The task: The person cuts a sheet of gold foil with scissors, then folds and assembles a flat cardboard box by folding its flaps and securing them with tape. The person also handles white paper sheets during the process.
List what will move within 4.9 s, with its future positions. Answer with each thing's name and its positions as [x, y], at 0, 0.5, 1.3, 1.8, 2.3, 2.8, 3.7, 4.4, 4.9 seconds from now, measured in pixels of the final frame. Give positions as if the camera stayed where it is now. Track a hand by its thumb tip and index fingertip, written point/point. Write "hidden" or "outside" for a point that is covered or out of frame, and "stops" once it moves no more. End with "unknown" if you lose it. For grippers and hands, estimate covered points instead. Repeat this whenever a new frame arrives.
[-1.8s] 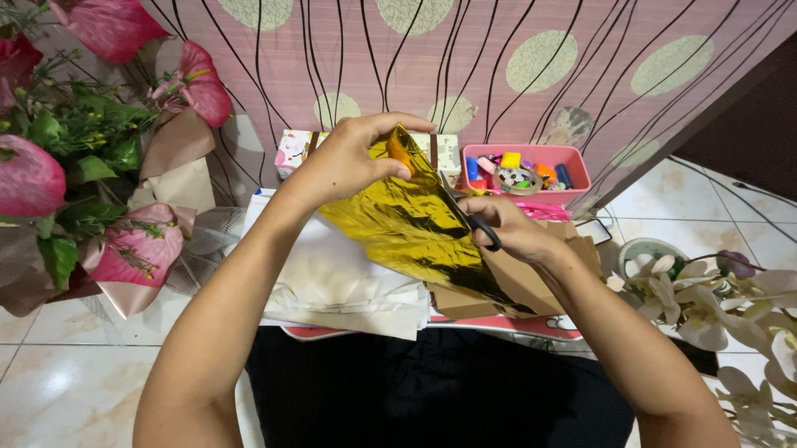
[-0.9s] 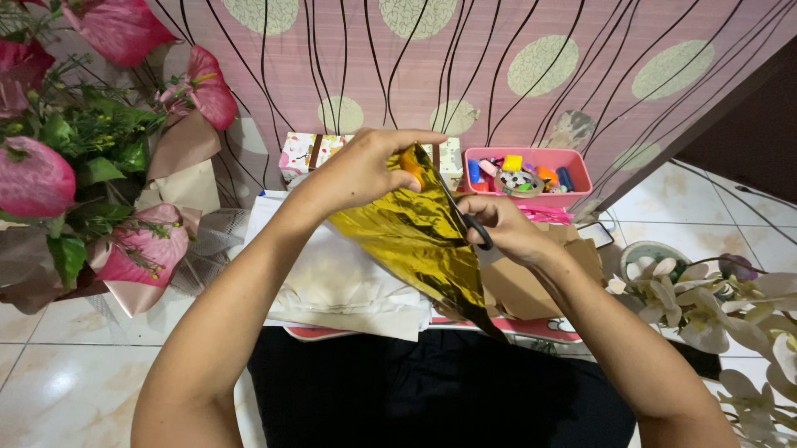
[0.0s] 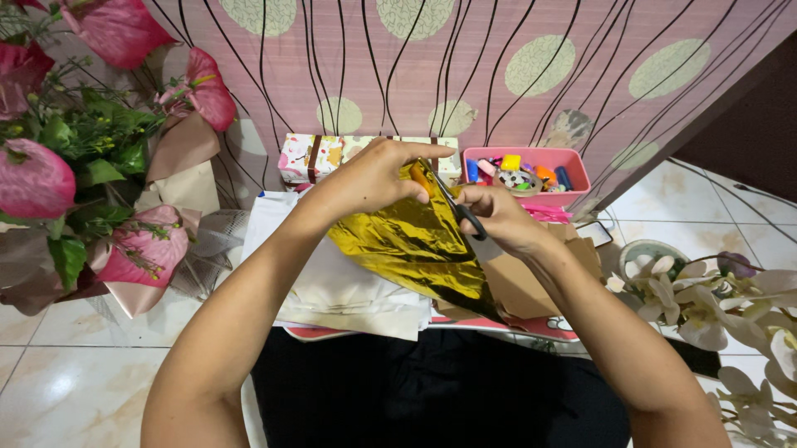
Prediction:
gold foil sheet: [411, 243] [410, 246] [401, 183] [416, 182] [429, 185] [440, 172] [351, 272] [503, 183] [433, 196]
black-handled scissors: [456, 208] [453, 205] [528, 236] [571, 194] [571, 200] [537, 238] stops
left hand: [425, 199]/[455, 147] [424, 205]/[452, 159] [363, 127]/[356, 106] [370, 130]/[365, 113] [371, 136]/[366, 123] [390, 107]/[382, 89] [283, 217]/[281, 208] [313, 282]/[308, 240] [351, 225]/[345, 208]
right hand: [457, 229]/[458, 218] [459, 223]/[447, 213] [537, 246]/[542, 235] [571, 198]/[587, 197] [570, 208]/[574, 202] [576, 202]/[570, 159] [426, 232]/[432, 233] [574, 186]/[576, 197] [517, 175]/[522, 181]

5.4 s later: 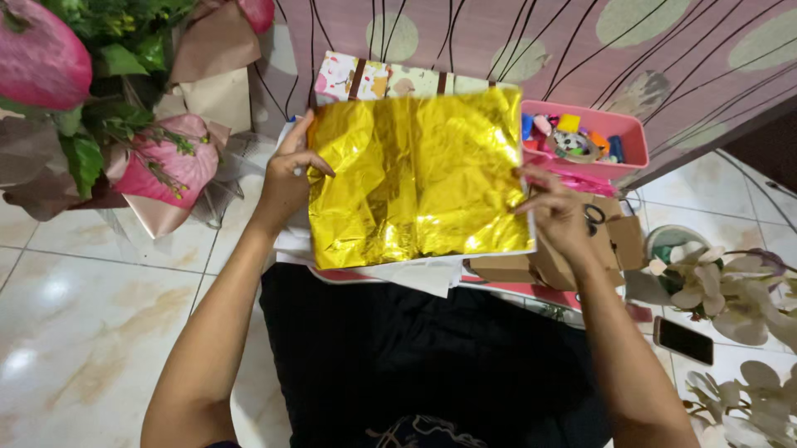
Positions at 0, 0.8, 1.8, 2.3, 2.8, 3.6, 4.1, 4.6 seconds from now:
gold foil sheet: [415, 178] [390, 196] hidden hidden hidden hidden hidden hidden
creased white paper sheet: hidden hidden [543, 85] [484, 126] [433, 185] [405, 215] [398, 213] [381, 220]
left hand: [321, 171]/[331, 169] [320, 174]/[306, 143] [309, 159]/[297, 135] [411, 122]/[410, 107] [364, 176]/[368, 175] [344, 198]/[342, 184] [342, 198]/[339, 181] [339, 178]/[342, 167]
right hand: [521, 206]/[512, 208] [401, 271]/[394, 227] [550, 147]/[546, 142] [548, 158]/[532, 157] [490, 207]/[487, 201] [505, 225]/[505, 204] [445, 266]/[439, 226] [468, 235]/[474, 194]

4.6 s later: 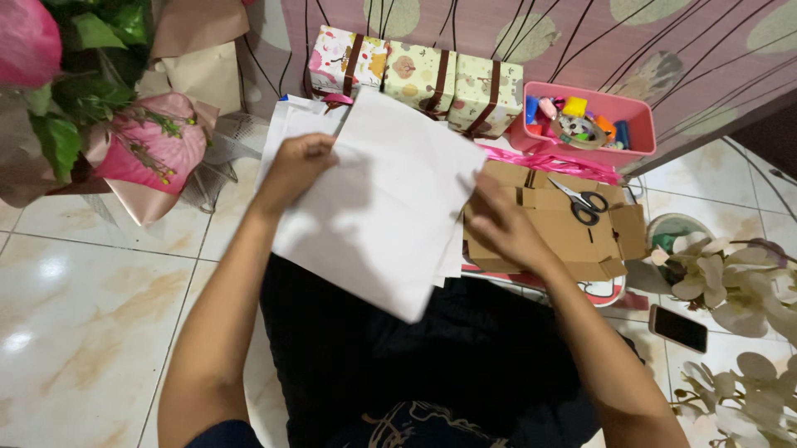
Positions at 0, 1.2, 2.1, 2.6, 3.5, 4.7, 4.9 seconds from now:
black-handled scissors: [580, 202] [580, 202] [580, 202] [580, 202] [579, 201] [610, 210] [601, 198]
creased white paper sheet: [380, 203] [387, 188] [373, 171] [377, 177] [376, 190] stops
left hand: [336, 158]/[338, 147] [318, 147]/[300, 113] [288, 130]/[280, 86] [394, 169]/[385, 139] [492, 211]/[495, 176] [502, 193]/[518, 173] [497, 192]/[513, 169]
right hand: [470, 218]/[476, 175] [475, 214]/[475, 213] [460, 203]/[477, 182] [397, 206]/[409, 164] [578, 207]/[581, 185] [604, 213]/[619, 199] [594, 204]/[603, 182]

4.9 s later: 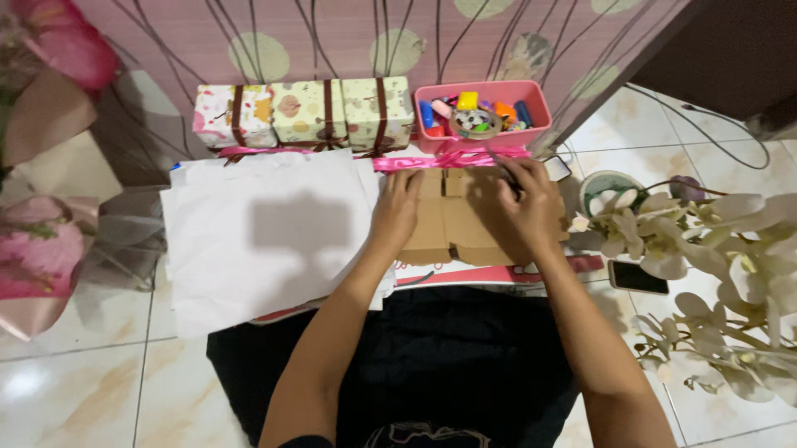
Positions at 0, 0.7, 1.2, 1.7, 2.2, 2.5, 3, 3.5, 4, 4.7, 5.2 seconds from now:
black-handled scissors: [509, 178] [324, 199] [334, 201] stops
left hand: [413, 198]/[421, 172] [421, 197]/[416, 170] [424, 204]/[421, 179] [496, 234]/[472, 192] [492, 241]/[483, 199] [491, 240]/[482, 200] unknown
right hand: [503, 187]/[505, 164] [338, 211]/[331, 186] [488, 233]/[497, 190] [495, 222]/[500, 188] [567, 217]/[567, 205] [553, 225]/[559, 198] [549, 224]/[560, 200] [552, 221]/[555, 202] [535, 227]/[541, 218] [542, 223]/[538, 220] [515, 222]/[518, 226]

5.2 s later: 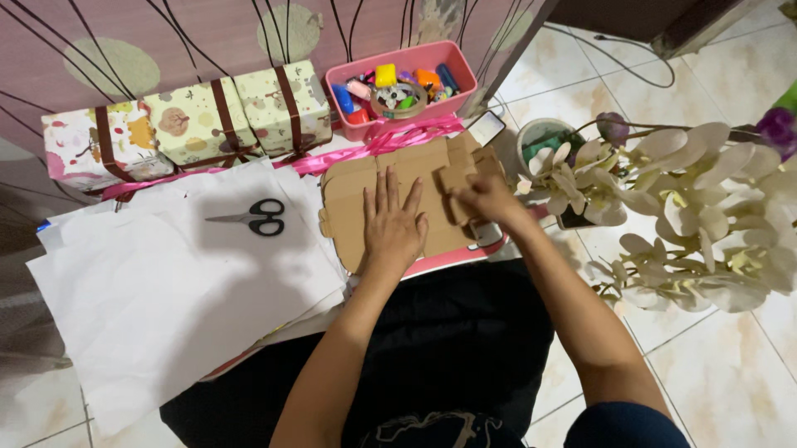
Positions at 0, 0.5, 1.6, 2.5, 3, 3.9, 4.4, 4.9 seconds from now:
left hand: [425, 217]/[418, 178] [425, 218]/[417, 179] [429, 218]/[420, 178] [430, 218]/[404, 167] [424, 216]/[398, 172] [412, 204]/[406, 179] [417, 179]/[411, 163] [419, 173]/[397, 163]
right hand: [457, 192]/[462, 195] [478, 237]/[488, 194] [483, 155]/[476, 163] [439, 170]/[433, 151] [456, 176]/[444, 165] [447, 189]/[443, 172] [443, 168]/[435, 162] [439, 170]/[431, 159]

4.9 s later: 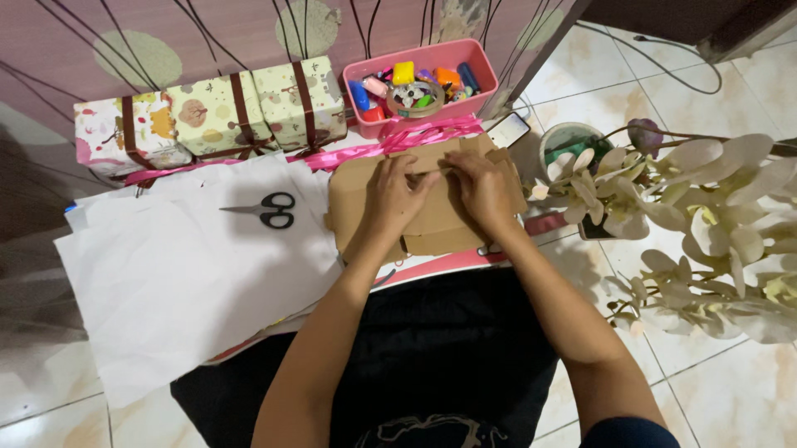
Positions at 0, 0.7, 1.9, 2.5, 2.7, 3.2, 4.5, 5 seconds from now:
left hand: [433, 175]/[411, 164] [410, 182]/[413, 168] [417, 234]/[406, 229] [429, 252]/[440, 234] [421, 257]/[415, 241] [339, 234]/[338, 223] [341, 205]/[342, 178] [362, 235]/[356, 207]
right hand: [454, 173]/[446, 161] [466, 227]/[464, 218] [456, 247]/[448, 232] [456, 246]/[444, 229] [445, 249]/[431, 232] [388, 230]/[390, 184] stops

